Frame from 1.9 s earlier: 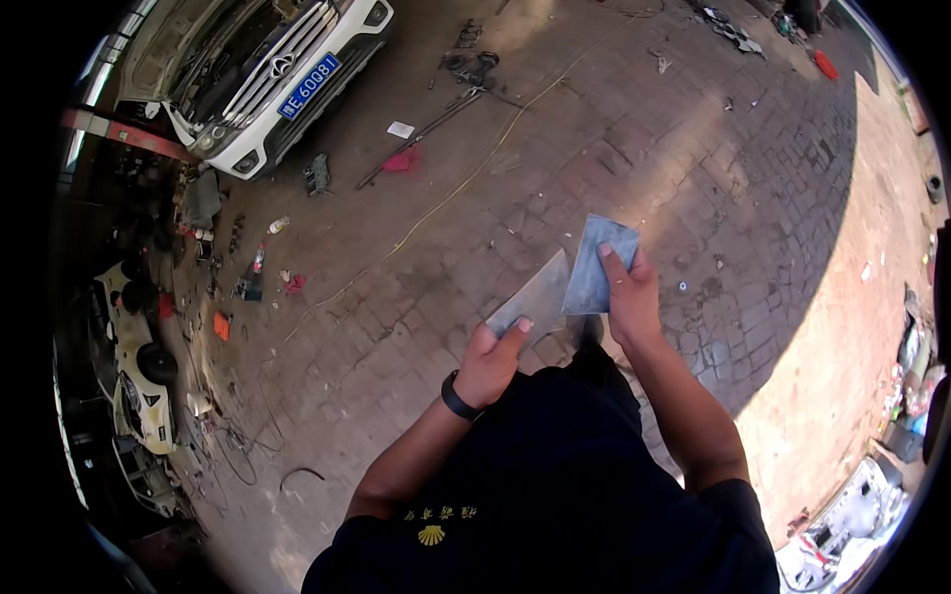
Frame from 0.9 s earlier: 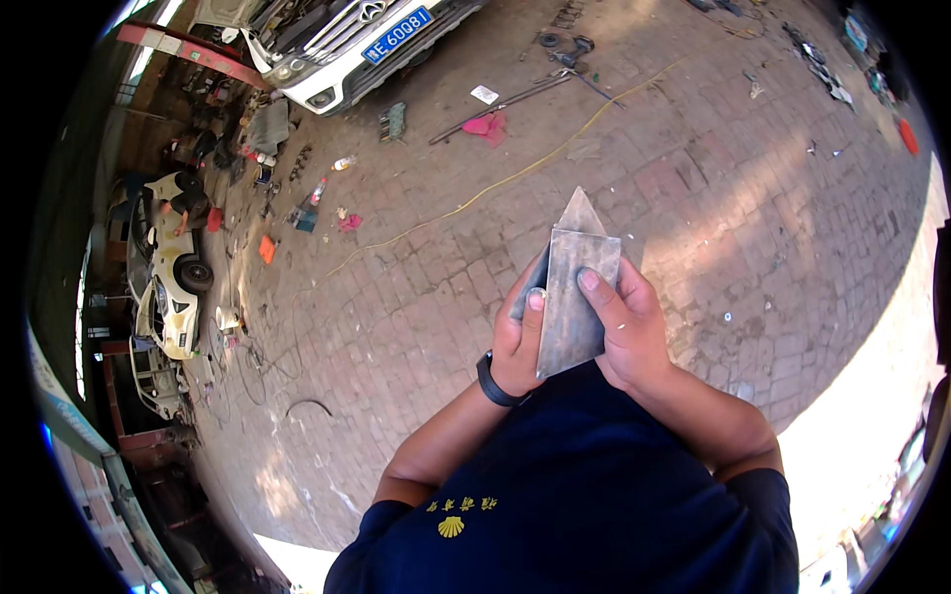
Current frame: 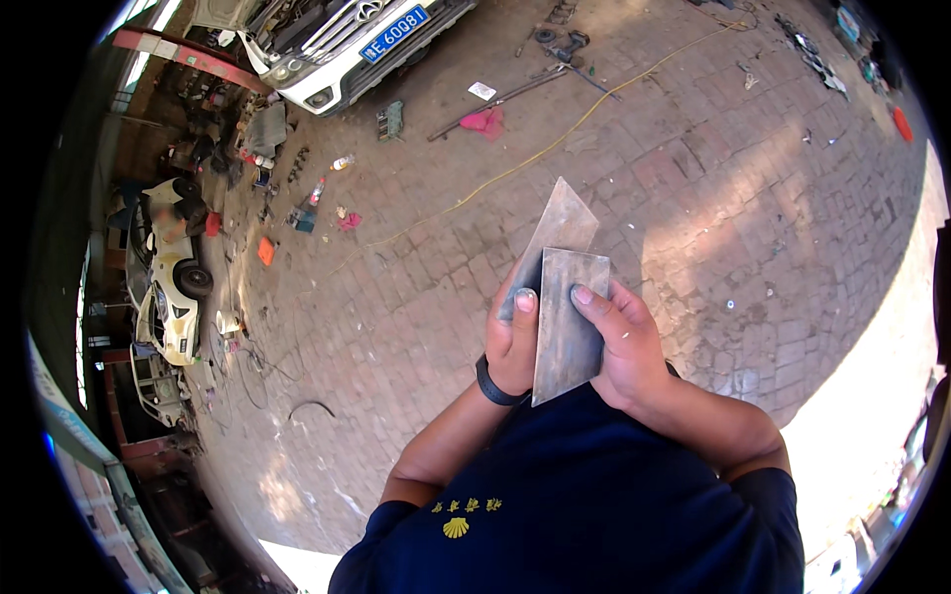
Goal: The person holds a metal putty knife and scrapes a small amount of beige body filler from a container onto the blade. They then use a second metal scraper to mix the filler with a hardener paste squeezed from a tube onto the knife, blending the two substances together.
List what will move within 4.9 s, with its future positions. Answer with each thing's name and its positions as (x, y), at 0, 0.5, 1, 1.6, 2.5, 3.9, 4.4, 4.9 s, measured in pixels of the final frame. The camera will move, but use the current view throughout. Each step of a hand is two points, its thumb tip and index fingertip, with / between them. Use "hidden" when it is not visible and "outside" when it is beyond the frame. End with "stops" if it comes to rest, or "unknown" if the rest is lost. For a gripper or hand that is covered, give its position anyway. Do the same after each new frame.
plain grey metal scraper: (553, 236) (557, 250) (552, 257) (553, 278) (559, 290) (539, 290) (550, 294) (529, 315)
filler-stained metal scraper: (571, 322) (564, 366) (583, 317) (549, 369) (547, 371) (643, 243) (612, 246) (558, 290)
left hand: (524, 292)/(543, 248) (519, 298)/(540, 254) (502, 287)/(544, 256) (502, 328)/(537, 278) (548, 319)/(542, 260) (506, 302)/(532, 276) (531, 305)/(551, 271) (521, 307)/(559, 284)
right hand: (582, 289)/(560, 275) (570, 321)/(547, 307) (591, 328)/(587, 297) (567, 375)/(554, 350) (570, 382)/(558, 350) (652, 231)/(645, 221) (594, 252)/(592, 249) (561, 279)/(557, 279)

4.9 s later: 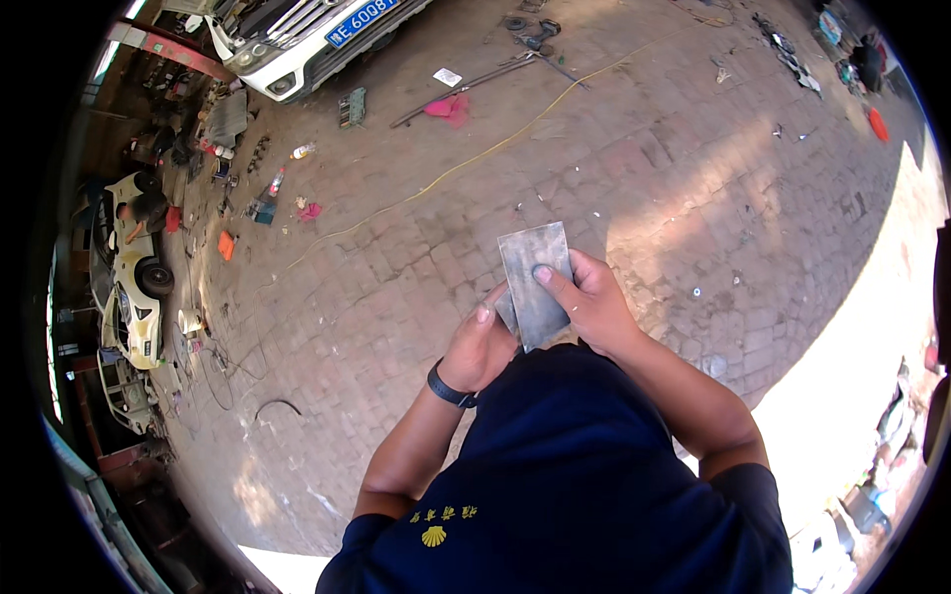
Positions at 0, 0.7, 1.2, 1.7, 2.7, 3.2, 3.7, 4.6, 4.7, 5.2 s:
plain grey metal scraper: (507, 309) (502, 280) (436, 299) (473, 297) (529, 277) (560, 259) (546, 272) (446, 311) (427, 316) (334, 364)
filler-stained metal scraper: (536, 282) (622, 226) (591, 272) (548, 278) (586, 251) (546, 294) (535, 313) (494, 295) (467, 302) (329, 333)
left hand: (499, 301)/(537, 276) (474, 279)/(480, 266) (432, 267)/(479, 238) (437, 264)/(508, 239) (513, 292)/(519, 253) (527, 308)/(534, 276) (534, 325)/(543, 298) (430, 319)/(440, 296) (410, 326)/(420, 303) (328, 378)/(330, 359)
right hand: (540, 270)/(534, 270) (627, 229)/(643, 195) (592, 278)/(583, 254) (540, 283)/(535, 266) (580, 253)/(584, 234) (544, 297)/(540, 283) (536, 311)/(529, 300) (497, 288)/(476, 266) (463, 294)/(450, 275) (322, 334)/(318, 323)

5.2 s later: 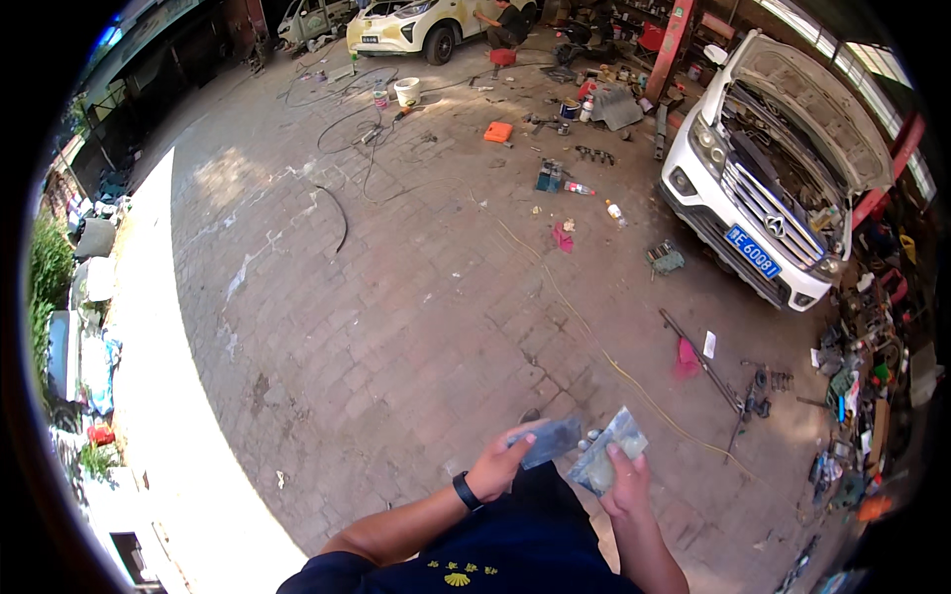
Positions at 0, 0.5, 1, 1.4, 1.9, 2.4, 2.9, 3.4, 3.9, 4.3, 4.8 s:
plain grey metal scraper: (548, 441) (441, 316) (351, 261) (292, 199) (281, 166) (282, 114) (298, 92) (301, 80) (308, 75) stops
filler-stained metal scraper: (608, 451) (503, 278) (396, 193) (334, 161) (307, 134) (303, 95) (314, 89) (313, 76) (320, 73) stops
left hand: (531, 440)/(545, 428) (422, 316)/(432, 310) (335, 261)/(345, 259) (280, 202)/(289, 201) (268, 168)/(271, 170) (270, 114)/(273, 118) (291, 91)/(299, 94) (294, 79)/(304, 82) (302, 75)/(311, 77) stops
right hand: (607, 447)/(605, 428) (505, 273)/(492, 265) (400, 187)/(387, 184) (337, 156)/(328, 157) (311, 130)/(304, 132) (306, 93)/(301, 94) (313, 88)/(317, 87) (315, 73)/(316, 75) (321, 70)/(323, 72) stops

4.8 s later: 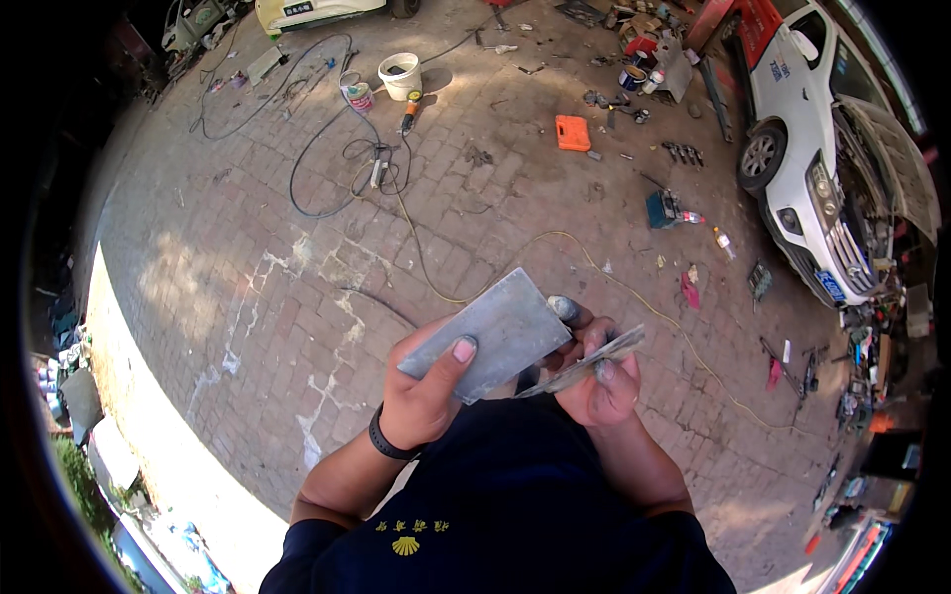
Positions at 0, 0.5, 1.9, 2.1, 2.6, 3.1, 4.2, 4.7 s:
filler-stained metal scraper: (585, 362) (589, 373) (596, 376) (592, 375) (592, 372) (588, 374) (566, 391) (617, 368)
left hand: (463, 349)/(483, 318) (471, 356)/(494, 329) (462, 359)/(470, 330) (462, 356)/(471, 330) (463, 350)/(471, 323) (464, 343)/(482, 317) (454, 347)/(468, 323) (437, 340)/(462, 311)
right hand: (607, 366)/(591, 351) (615, 372)/(596, 359) (612, 376)/(592, 364) (605, 380)/(587, 360) (604, 377)/(586, 357) (596, 382)/(581, 360) (551, 401)/(545, 384) (642, 355)/(622, 357)

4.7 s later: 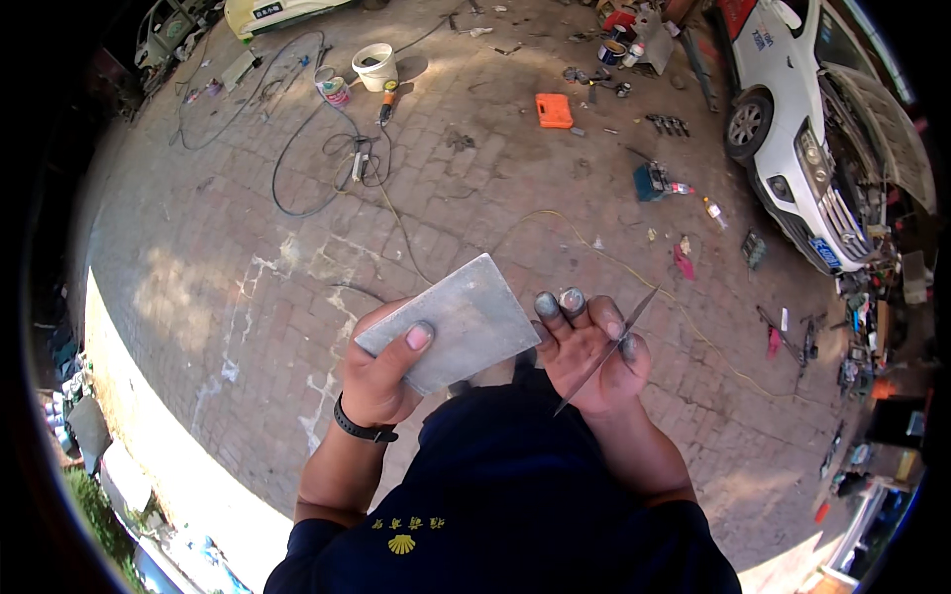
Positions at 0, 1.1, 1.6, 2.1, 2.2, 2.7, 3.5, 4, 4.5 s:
plain grey metal scraper: (453, 324) (491, 335) (487, 338) (470, 341) (471, 341) (472, 344) (477, 339) (490, 348) (493, 350)
filler-stained metal scraper: (608, 350) (596, 365) (600, 359) (592, 368) (592, 370) (580, 357) (568, 345) (572, 350) (563, 362)
left hand: (416, 334)/(442, 301) (463, 338)/(483, 310) (456, 344)/(482, 316) (440, 347)/(459, 320) (441, 347)/(460, 319) (458, 354)/(473, 338) (466, 350)/(480, 324) (477, 361)/(492, 331) (482, 362)/(495, 335)
right hand: (634, 336)/(613, 339) (622, 357)/(600, 354) (618, 366)/(594, 350) (604, 375)/(587, 358) (602, 376)/(584, 358) (587, 365)/(574, 348) (567, 358)/(563, 342) (568, 366)/(564, 345) (561, 374)/(559, 354)

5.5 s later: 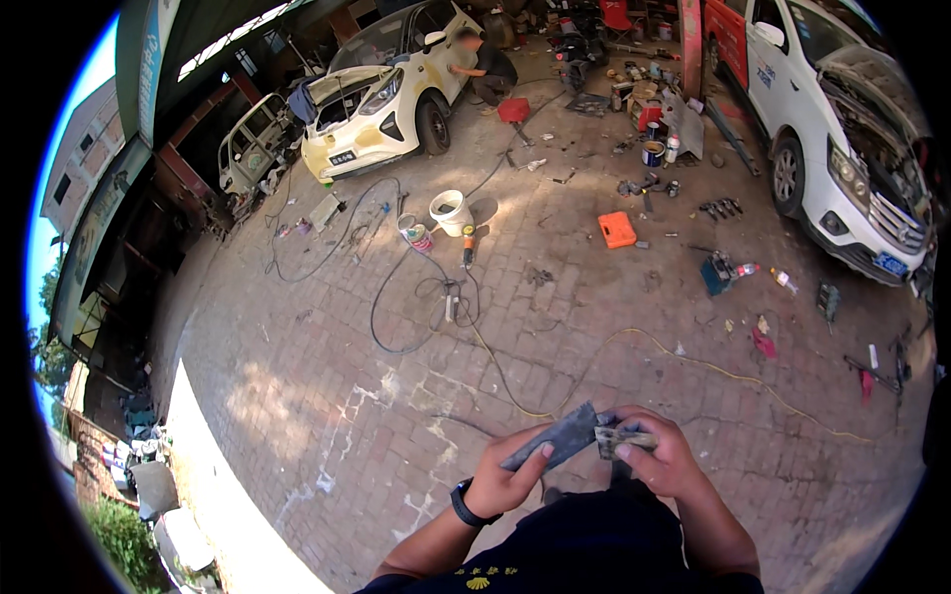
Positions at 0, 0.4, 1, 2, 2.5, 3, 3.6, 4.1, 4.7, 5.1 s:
plain grey metal scraper: (554, 438) (561, 445) (562, 441) (562, 430) (573, 434) (586, 443) (585, 434) (594, 440) (580, 451) (578, 449)
filler-stained metal scraper: (623, 440) (619, 443) (610, 448) (649, 415) (606, 434) (628, 410) (605, 456) (631, 411) (608, 452) (618, 423)
left hand: (550, 451)/(559, 430) (555, 453)/(566, 432) (554, 448)/(565, 434) (553, 437)/(561, 419) (578, 449)/(588, 409) (586, 463)/(597, 419) (573, 436)/(583, 417) (591, 462)/(597, 422) (576, 446)/(599, 422) (580, 446)/(586, 429)
right hand: (622, 450)/(618, 435) (620, 454)/(619, 438) (617, 456)/(611, 437) (653, 404)/(647, 393) (608, 426)/(606, 417) (625, 403)/(623, 395) (613, 433)/(599, 422) (636, 400)/(635, 397) (613, 434)/(599, 424) (623, 409)/(621, 401)

